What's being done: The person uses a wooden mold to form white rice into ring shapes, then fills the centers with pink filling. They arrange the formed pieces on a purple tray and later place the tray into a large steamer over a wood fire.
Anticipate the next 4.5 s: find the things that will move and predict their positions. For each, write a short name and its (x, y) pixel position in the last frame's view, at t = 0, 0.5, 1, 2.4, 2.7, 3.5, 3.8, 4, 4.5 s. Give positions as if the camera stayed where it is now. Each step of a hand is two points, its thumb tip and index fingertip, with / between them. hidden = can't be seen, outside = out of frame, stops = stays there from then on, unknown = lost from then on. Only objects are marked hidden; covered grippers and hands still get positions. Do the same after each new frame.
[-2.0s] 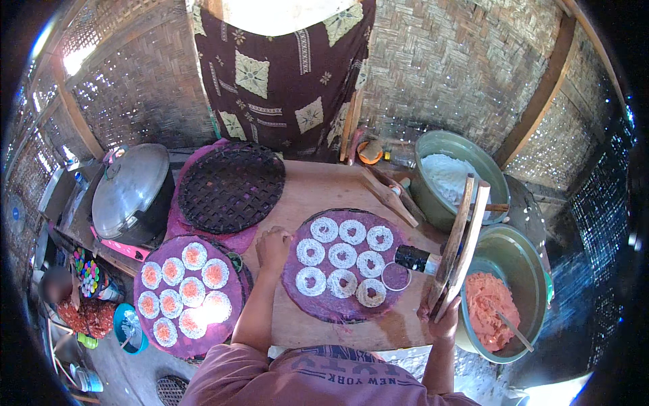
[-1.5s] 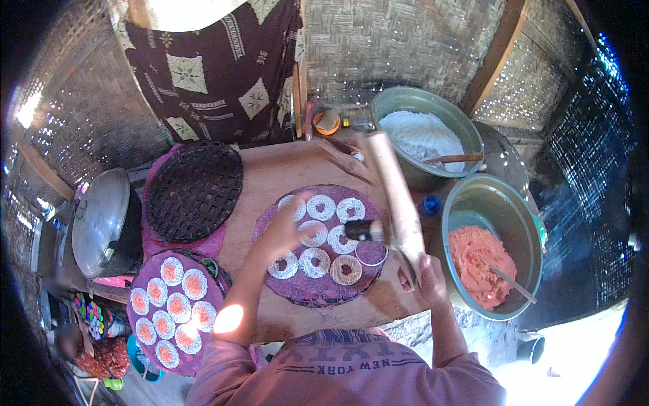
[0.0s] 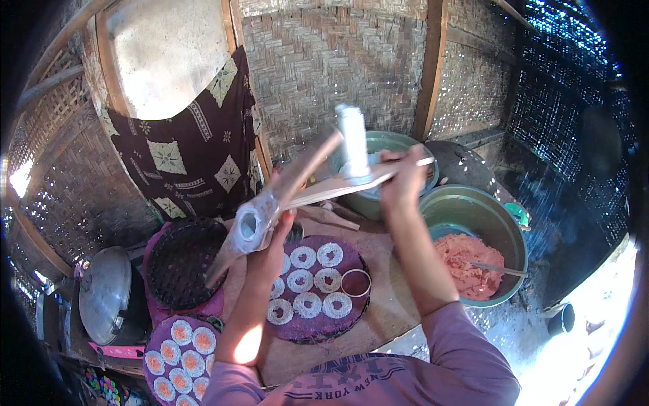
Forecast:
large wooden press barrel with black nozzle: (259, 219) (286, 223) (299, 231) (298, 220) (288, 231) (270, 210) (265, 209) (250, 212) (247, 233)
large wooden press plunger: (354, 182) (281, 221) (232, 246) (232, 246) (232, 246) (232, 246) (232, 246) (263, 258) (348, 281)
wooden spatula: hidden (401, 191) (413, 188) (334, 196) (319, 225) (321, 208) (313, 225) (394, 174) (414, 180)
left hand: (278, 217)/(273, 203) (297, 216)/(285, 210) (294, 222)/(294, 215) (301, 218)/(293, 206) (286, 229)/(282, 216) (271, 204)/(265, 195) (269, 200)/(261, 195) (264, 208)/(255, 203) (274, 238)/(271, 227)
right hand: (415, 145)/(406, 148) (409, 186)/(410, 187) (422, 187)/(422, 185) (357, 187)/(348, 178) (345, 235)/(329, 217) (339, 225)/(329, 208) (340, 238)/(328, 224) (394, 179)/(399, 163) (372, 250)/(323, 277)

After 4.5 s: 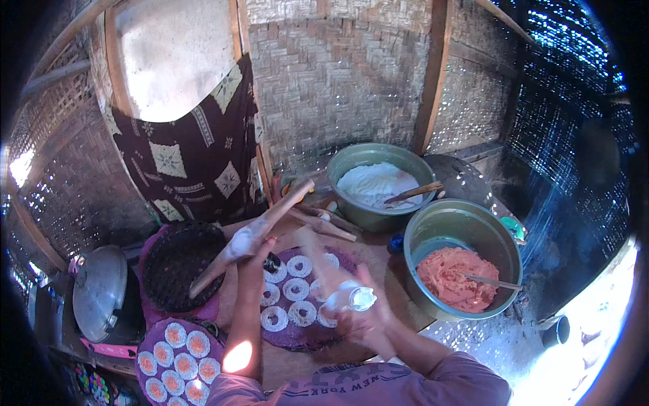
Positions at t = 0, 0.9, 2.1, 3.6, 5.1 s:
large wooden press barrel with black nozzle: (246, 241) (335, 310) (422, 273) (311, 319) (268, 326)
large wooden press plunger: (344, 291) (375, 290) (468, 259) (330, 297) (300, 310)
white plastic ring mold: (351, 293) (351, 293) (351, 293) (351, 293) (317, 336)
round woven tray with purple cloth: (304, 298) (304, 298) (305, 298) (291, 302) (291, 302)
left hand: (273, 246)/(270, 235) (349, 341)/(355, 328) (323, 349)/(323, 341) (248, 284)/(266, 277) (153, 287)/(171, 302)
right hand: (368, 262)/(320, 286) (382, 323)/(363, 302) (465, 296)/(408, 293) (331, 302)/(337, 325) (323, 340)/(325, 323)

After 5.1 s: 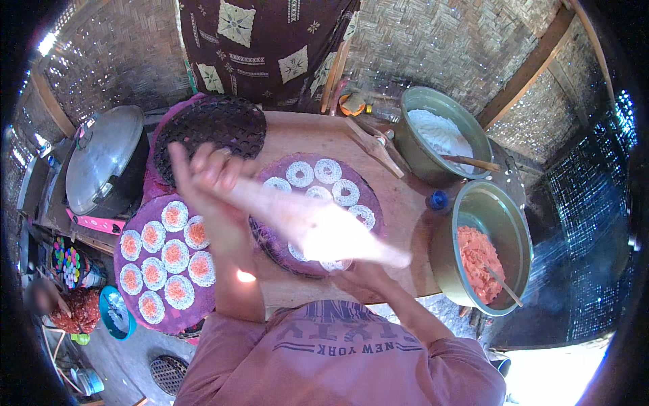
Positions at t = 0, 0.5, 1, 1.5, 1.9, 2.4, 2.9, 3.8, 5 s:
large wooden press barrel with black nozzle: (310, 235) (251, 304) (260, 301) (244, 304) (248, 300) (251, 292) (257, 289) (235, 293) (274, 194)
large wooden press plunger: (319, 226) (263, 299) (267, 293) (261, 302) (265, 297) (273, 292) (275, 290) (250, 285) (281, 183)
white plastic ring mold: (336, 262) (398, 248) (406, 243) (406, 243) (406, 243) (406, 243) (409, 246) (283, 221) (281, 223)
white rice dough ring: (294, 216) (294, 216) (294, 216) (290, 218) (301, 216) (362, 163) hidden hidden hidden
left hand: (174, 150)/(196, 172) (140, 263)/(208, 298) (120, 264)/(180, 300) (163, 297)/(249, 318) (166, 285)/(249, 308) (160, 268)/(234, 300) (168, 275)/(243, 303) (128, 269)/(210, 292) (213, 169)/(233, 165)
right hand: (335, 267)/(342, 249) (379, 263)/(407, 238) (311, 276)/(293, 262) (299, 215)/(294, 205) (299, 217)/(299, 209) (370, 166)/(371, 155) (411, 236)/(414, 234) (295, 209)/(296, 204) (303, 178)/(328, 206)

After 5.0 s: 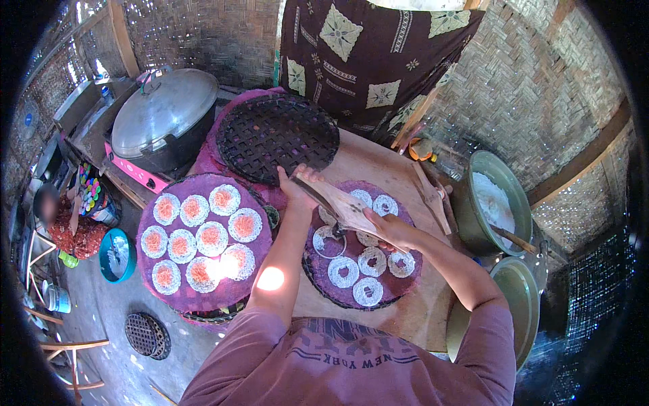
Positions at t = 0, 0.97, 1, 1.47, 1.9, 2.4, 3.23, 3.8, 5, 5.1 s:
large wooden press barrel with black nozzle: (340, 217) (384, 210) (392, 210) (441, 280) (438, 278) (440, 279) (448, 281) stops
large wooden press plunger: (350, 209) (395, 204) (404, 204) (451, 277) (454, 275) (454, 277) stops
small wooden press barrel: (433, 199) (433, 199) (433, 199) (433, 199) (433, 199) (427, 194) (344, 190) (343, 195) (361, 192) (362, 192)
small wooden press plunger: (444, 193) (444, 193) (444, 193) (444, 193) (444, 193) (440, 192) (353, 178) (352, 184) (369, 183) (370, 179)
left hand: (276, 167)/(299, 172) (293, 148)/(322, 156) (302, 158)/(324, 164) (316, 248)/(326, 246) (309, 247)/(319, 242) (315, 219)/(317, 205) (286, 140)/(307, 145) (283, 147)/(303, 152) (308, 142)/(327, 151) (311, 134)/(327, 146)
right hand: (366, 209)/(379, 243) (404, 221)/(394, 238) (411, 229)/(402, 240) (435, 303)/(451, 308) (436, 292)/(457, 289) (426, 207)/(447, 198) (371, 176)/(359, 200) (366, 182)/(364, 212) (385, 182)/(394, 214) (384, 182)/(389, 213)

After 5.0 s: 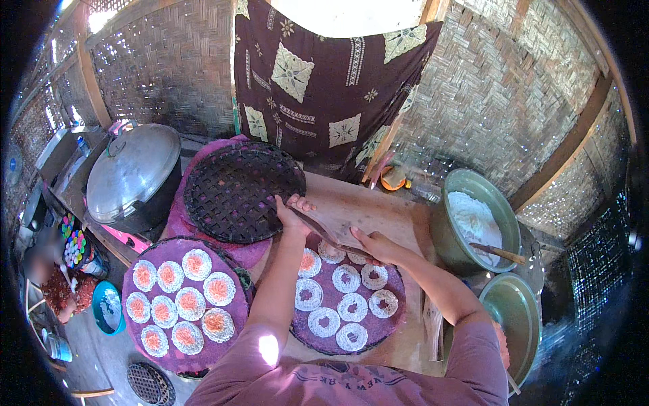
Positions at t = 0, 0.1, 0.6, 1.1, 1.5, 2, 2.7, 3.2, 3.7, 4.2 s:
small wooden press barrel: (332, 241) (332, 241) (350, 263) (347, 273) (359, 286) (353, 299) (327, 315) (325, 316) (357, 332) (354, 331)
small wooden press plunger: (338, 230) (338, 227) (356, 253) (353, 263) (366, 274) (362, 289) (335, 301) (334, 301) (367, 320) (365, 317)
left hand: (274, 193)/(293, 201) (274, 185)/(291, 197) (295, 211)/(310, 223) (292, 216)/(306, 228) (302, 224)/(320, 240) (305, 241)/(319, 255) (267, 252)/(281, 269) (262, 248)/(279, 270) (303, 263)/(318, 285) (303, 258)/(317, 282)
right hand: (354, 227)/(369, 257) (353, 228)/(364, 257) (374, 251)/(384, 283) (369, 261)/(382, 291) (388, 276)/(395, 308) (383, 291)/(394, 320) (354, 299)/(367, 329) (353, 302)/(362, 328) (388, 316)/(395, 345) (385, 320)/(388, 343)

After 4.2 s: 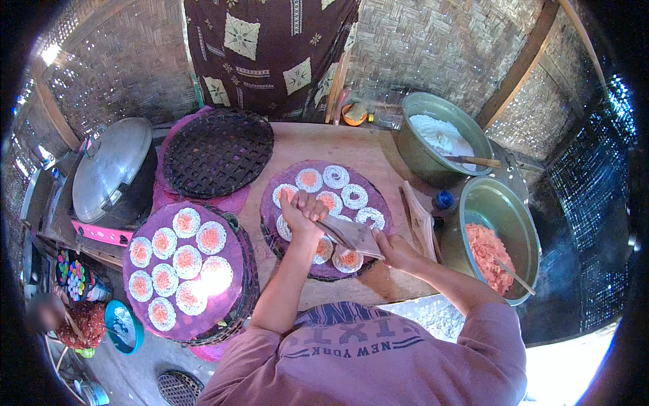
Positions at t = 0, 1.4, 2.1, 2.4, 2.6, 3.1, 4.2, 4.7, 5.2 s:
small wooden press barrel: (346, 244) (404, 209) (484, 158) (491, 149) (495, 186) (487, 210) (505, 193) (509, 190) (526, 185)
small wooden press plunger: (354, 233) (419, 185) (551, 201) (522, 176) (500, 160) stops
flat metal spatula: (515, 276) (515, 276) (515, 276) (508, 271) (530, 273) (506, 271) (558, 238) (547, 251) (533, 249)
left hand: (281, 186)/(299, 204) (395, 224)/(403, 221) (500, 166)/(498, 146) (499, 163)/(504, 149) (497, 187)/(503, 179) (488, 203)/(490, 196) (509, 198)/(508, 184) (514, 204)/(514, 189) (528, 189)/(529, 179)
right hand: (374, 230)/(385, 259) (429, 187)/(429, 165) (547, 228)/(536, 223) (503, 277)/(504, 274) (519, 278)/(517, 276) (503, 276)/(503, 278) (550, 267)/(556, 245) (535, 273)/(543, 258) (525, 263)/(526, 255)

